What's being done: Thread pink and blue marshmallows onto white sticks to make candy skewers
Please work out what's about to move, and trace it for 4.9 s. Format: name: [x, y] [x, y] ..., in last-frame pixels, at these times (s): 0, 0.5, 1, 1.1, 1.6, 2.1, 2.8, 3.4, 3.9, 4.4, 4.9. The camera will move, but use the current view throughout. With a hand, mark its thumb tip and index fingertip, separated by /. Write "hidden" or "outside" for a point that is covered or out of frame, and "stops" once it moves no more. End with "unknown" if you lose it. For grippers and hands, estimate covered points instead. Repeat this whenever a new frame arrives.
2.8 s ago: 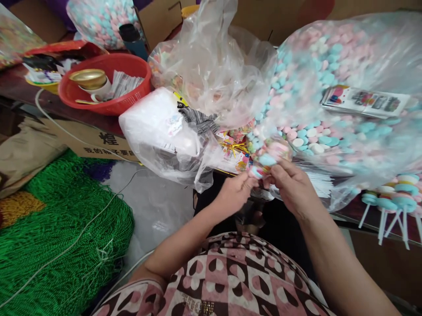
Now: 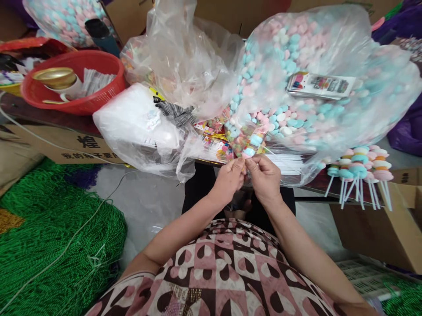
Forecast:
wrapped marshmallow skewer: [253, 146] [245, 149] [252, 168] [253, 161] [245, 157] [230, 154] [278, 178] [354, 257] hidden hidden hidden
gold twist tie: [245, 161] [237, 173] hidden hidden hidden hidden hidden hidden hidden hidden hidden
clear printed candy wrapper: hidden hidden hidden hidden hidden hidden hidden hidden hidden [222, 140] [268, 168]
left hand: [244, 154]/[242, 171] [238, 146]/[244, 135] [270, 178]/[260, 152] [263, 167]/[252, 148] [244, 159]/[242, 146] unknown
right hand: [246, 159]/[246, 167] [243, 164]/[239, 168] [256, 144]/[249, 149] [259, 139]/[252, 143] [252, 149]/[252, 160] [237, 172]/[238, 180] [284, 173]/[286, 174] [359, 243]/[351, 246] [327, 283]/[326, 290] [309, 200]/[300, 195] [274, 167]/[271, 169]

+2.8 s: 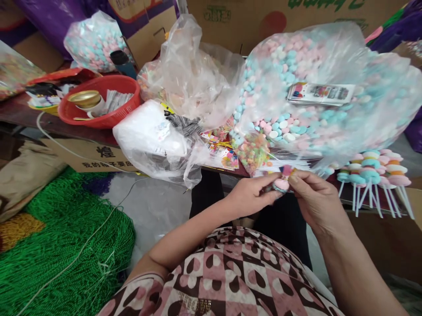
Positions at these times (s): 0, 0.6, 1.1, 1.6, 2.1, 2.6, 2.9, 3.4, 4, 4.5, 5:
wrapped marshmallow skewer: [282, 182] [374, 268] hidden hidden hidden hidden hidden hidden hidden hidden hidden
clear printed candy wrapper: hidden hidden hidden [226, 146] [272, 172] [277, 175] [275, 179] [275, 182] [280, 168] [271, 160] [270, 166]
pink and blue marshmallow skewer: hidden hidden hidden hidden hidden hidden hidden hidden hidden [391, 172] [322, 183]
left hand: [278, 191]/[283, 170] [237, 152]/[235, 150] [227, 148]/[223, 148] [233, 141]/[229, 147] [273, 166]/[275, 161] [273, 175]/[262, 178] [270, 172]/[261, 183] [273, 177]/[264, 186] [273, 169]/[268, 170] [267, 159]/[260, 161] [260, 163]/[258, 168]
right hand: [288, 176]/[290, 178] [379, 254]/[370, 257] [349, 301]/[348, 310] [316, 205]/[308, 200] [277, 171]/[274, 173] [287, 176]/[285, 178] [286, 173]/[282, 187] [291, 173]/[289, 189] [364, 180]/[363, 184] [393, 190]/[377, 184] [352, 211]/[341, 203]

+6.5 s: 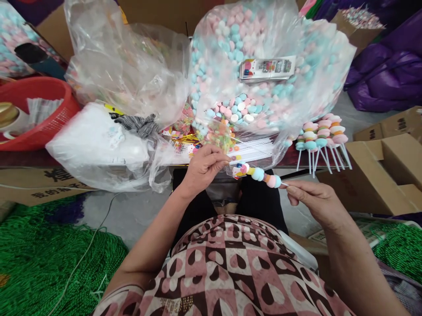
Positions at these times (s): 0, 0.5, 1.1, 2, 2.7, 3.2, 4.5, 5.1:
clear printed candy wrapper: [234, 168] [244, 168] [240, 173] [214, 162] [225, 166] [226, 165] [222, 141] [213, 146]
pink and blue marshmallow skewer: [260, 176] [252, 137] [244, 140] [255, 171] [250, 173] [246, 174] [233, 159] [223, 159]
left hand: [228, 162]/[232, 161] [232, 169]/[236, 167] [233, 170]/[237, 170] [205, 155]/[206, 156] [216, 162]/[218, 164] [218, 160]/[224, 159] [240, 144]/[239, 144] [218, 142]/[223, 140]
right hand: [288, 187]/[281, 184] [276, 164]/[266, 163] [262, 165]/[255, 171] [281, 187]/[276, 184] [277, 187]/[271, 187] [267, 184]/[262, 183] [247, 178]/[238, 180] [243, 184]/[236, 182]

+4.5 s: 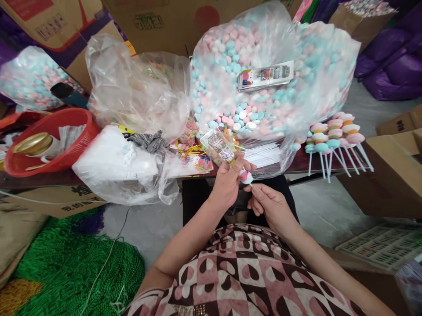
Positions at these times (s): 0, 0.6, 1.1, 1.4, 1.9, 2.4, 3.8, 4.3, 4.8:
clear printed candy wrapper: [224, 152] [217, 158] [218, 165] [220, 163] [220, 169] [220, 160] [234, 160] [235, 163] [241, 167]
pink and blue marshmallow skewer: [237, 169] [228, 169] [224, 172] [225, 171] [222, 173] [222, 162] [234, 162] [235, 164] [241, 167]
left hand: [243, 155]/[242, 154] [221, 154]/[226, 150] [213, 148]/[219, 149] [224, 153]/[230, 156] [220, 155]/[225, 157] [243, 170]/[243, 173] [240, 176]/[236, 191] [238, 176]/[238, 187] [237, 178]/[241, 177]
right hand: [253, 187]/[245, 188] [250, 193]/[243, 190] [250, 196]/[242, 196] [245, 196]/[237, 197] [245, 197]/[238, 196] [246, 194]/[238, 192] [242, 172]/[236, 172] [243, 175]/[238, 175] [243, 183]/[240, 185]

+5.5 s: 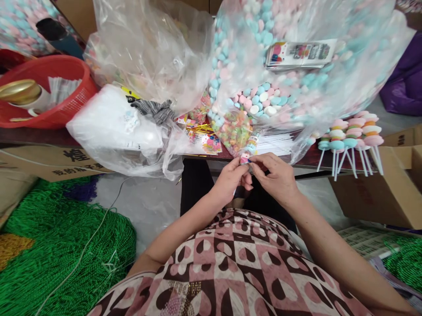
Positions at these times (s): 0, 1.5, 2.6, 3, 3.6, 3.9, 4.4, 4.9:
clear printed candy wrapper: [249, 150] [254, 154] [252, 160] [234, 150] [241, 160] [238, 159] [239, 159] [237, 151]
pink and blue marshmallow skewer: [249, 151] [254, 154] [252, 160] [235, 152] [241, 160] [238, 159] [239, 159] [237, 153]
left hand: [252, 164]/[252, 164] [250, 169]/[255, 159] [252, 153]/[257, 155] [236, 140]/[236, 142] [247, 148]/[247, 159] [244, 147]/[244, 156] [243, 144]/[244, 150] [243, 137]/[247, 147]
right hand: [253, 163]/[249, 161] [256, 163]/[251, 159] [254, 161]/[250, 171] [257, 174]/[256, 169] [245, 182]/[242, 174] [241, 180]/[238, 169] [251, 172]/[248, 168] [245, 180]/[240, 184]

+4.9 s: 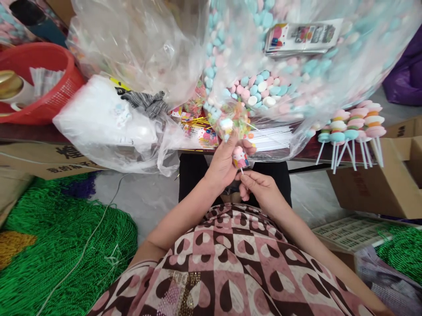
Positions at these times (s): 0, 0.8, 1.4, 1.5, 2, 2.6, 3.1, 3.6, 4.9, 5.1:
clear printed candy wrapper: [233, 145] [243, 137] [235, 134] [236, 134] [230, 137] [239, 134] [261, 153] [253, 144] [163, 125] [163, 124]
pink and blue marshmallow skewer: [234, 147] [245, 139] [236, 135] [236, 136] [231, 138] [239, 137] [261, 153] [253, 144] [164, 128] [164, 127]
left hand: [240, 129]/[244, 140] [253, 163]/[244, 173] [251, 148]/[250, 148] [252, 149]/[250, 152] [245, 147]/[247, 145] [253, 155]/[256, 156] [268, 174]/[253, 188] [247, 163]/[248, 176] [166, 132]/[178, 144] [167, 134]/[180, 144]
right hand: [242, 175]/[237, 179] [250, 169]/[247, 179] [250, 172]/[243, 172] [251, 171]/[245, 173] [245, 172]/[239, 175] [241, 178]/[241, 189] [261, 149]/[250, 141] [253, 149]/[249, 137] [202, 121]/[201, 125] [204, 122]/[203, 124]

